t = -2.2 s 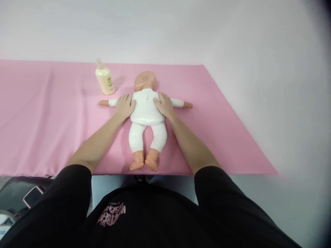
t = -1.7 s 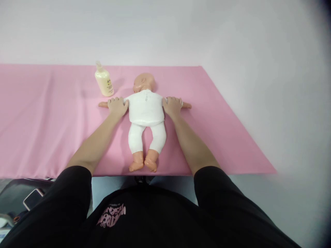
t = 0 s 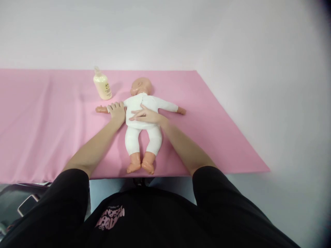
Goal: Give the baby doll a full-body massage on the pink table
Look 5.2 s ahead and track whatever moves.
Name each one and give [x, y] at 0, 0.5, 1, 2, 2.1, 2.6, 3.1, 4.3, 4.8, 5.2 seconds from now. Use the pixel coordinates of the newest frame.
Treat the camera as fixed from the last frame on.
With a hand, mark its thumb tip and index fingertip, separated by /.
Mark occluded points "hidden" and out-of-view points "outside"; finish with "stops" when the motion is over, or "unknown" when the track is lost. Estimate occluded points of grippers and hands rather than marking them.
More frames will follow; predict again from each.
left hand: [124, 107]/[121, 103] [127, 107]/[129, 100] [146, 116]/[145, 105] [150, 120]/[150, 110] [150, 120]/[150, 110] [149, 119]/[150, 110] [144, 113]/[147, 111] [136, 105]/[136, 97] stops
right hand: [132, 119]/[130, 123] [144, 104]/[151, 115] [140, 107]/[137, 108] [144, 104]/[143, 95] [145, 105]/[145, 94] [142, 106]/[146, 103] unknown

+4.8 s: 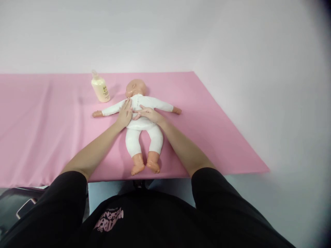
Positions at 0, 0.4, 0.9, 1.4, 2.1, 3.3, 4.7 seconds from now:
left hand: [131, 107]/[132, 99] [134, 108]/[132, 100] [140, 114]/[139, 104] [141, 115]/[146, 113] [134, 110]/[134, 102] [130, 108]/[129, 100] [127, 104]/[130, 100]
right hand: [135, 114]/[134, 120] [141, 105]/[144, 118] [143, 103]/[140, 104] [139, 107]/[135, 101] [141, 110]/[149, 102] [151, 104]/[152, 99] [127, 128]/[124, 117]

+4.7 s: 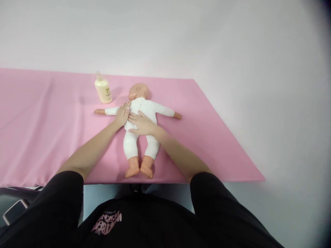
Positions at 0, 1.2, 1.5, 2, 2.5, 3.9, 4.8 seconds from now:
left hand: [129, 106]/[131, 102] [141, 121]/[146, 121] [140, 116]/[145, 116] [130, 110]/[131, 102] [119, 106]/[119, 107] [105, 105]/[105, 107] [141, 118]/[145, 111]
right hand: [128, 130]/[125, 119] [139, 112]/[134, 107] [141, 110]/[139, 102] [149, 108]/[150, 101] [158, 108]/[158, 105] [172, 107]/[172, 109] [143, 112]/[142, 104]

